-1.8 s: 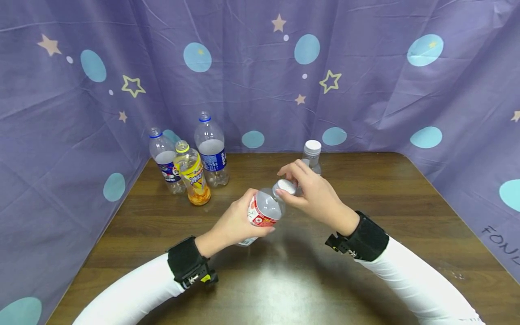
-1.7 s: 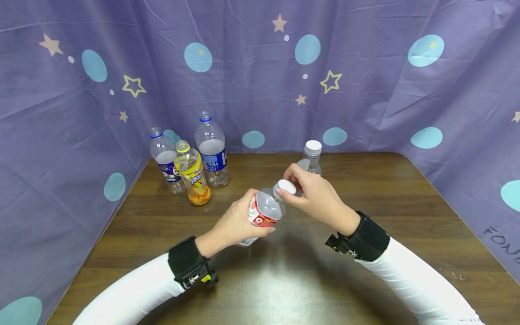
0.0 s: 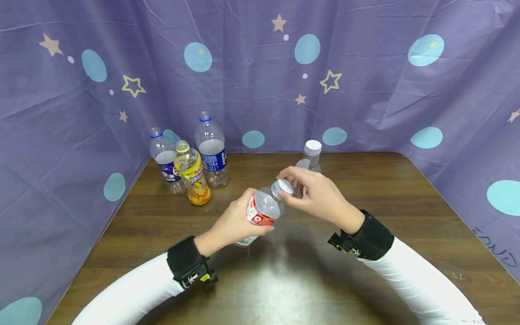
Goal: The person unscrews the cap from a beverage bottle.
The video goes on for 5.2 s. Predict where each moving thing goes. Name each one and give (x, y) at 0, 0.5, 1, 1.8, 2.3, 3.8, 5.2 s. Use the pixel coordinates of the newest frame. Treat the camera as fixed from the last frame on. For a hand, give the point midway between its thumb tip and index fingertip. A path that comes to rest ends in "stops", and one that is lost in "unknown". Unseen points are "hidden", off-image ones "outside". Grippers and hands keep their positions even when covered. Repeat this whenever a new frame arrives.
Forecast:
wide white bottle cap: (284, 187) (287, 188) (287, 188) (286, 187) (287, 187) (300, 176) (381, 225)
right hand: (285, 189) (283, 189) (288, 189) (283, 186) (289, 188) (309, 176) (389, 223)

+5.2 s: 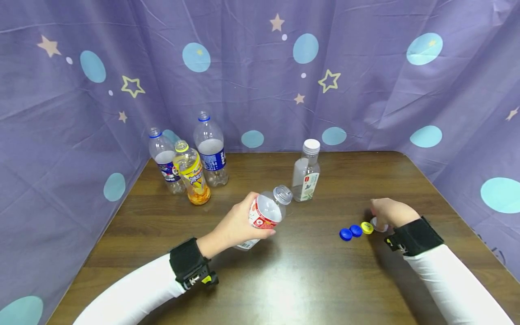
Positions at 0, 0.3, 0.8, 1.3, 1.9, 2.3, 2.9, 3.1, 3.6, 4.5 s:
clear bottle with red and white label: (262, 216) (260, 214) (257, 215) (256, 171) (253, 156) stops
left hand: (274, 218) (271, 217) (268, 216) (265, 165) (260, 153) (260, 157) (264, 163) (264, 206) (258, 227) (312, 168)
right hand: (388, 221) (377, 185) (330, 220) (322, 248) (325, 251) (323, 251) (322, 249) (322, 248) (323, 248) (329, 248)

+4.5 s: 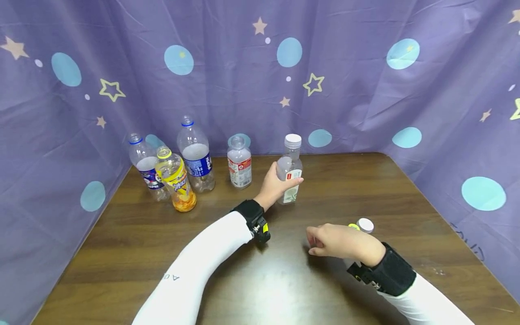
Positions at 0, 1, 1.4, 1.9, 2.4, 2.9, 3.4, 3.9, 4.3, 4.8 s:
clear bottle with pale green label: (289, 175) (250, 228) (252, 221) (250, 225) (251, 229) (250, 231) (249, 224) (248, 222) stops
white bottle cap: (292, 140) (279, 198) (278, 187) (276, 193) (281, 201) (278, 202) (281, 192) stops
left hand: (298, 171) (261, 232) (264, 224) (260, 227) (262, 235) (262, 234) (260, 225) (259, 225) (258, 225) (256, 223)
right hand: (316, 251) (306, 213) (280, 180) (276, 190) (281, 199) (273, 202) (281, 191) (280, 188) (283, 190) (276, 190)

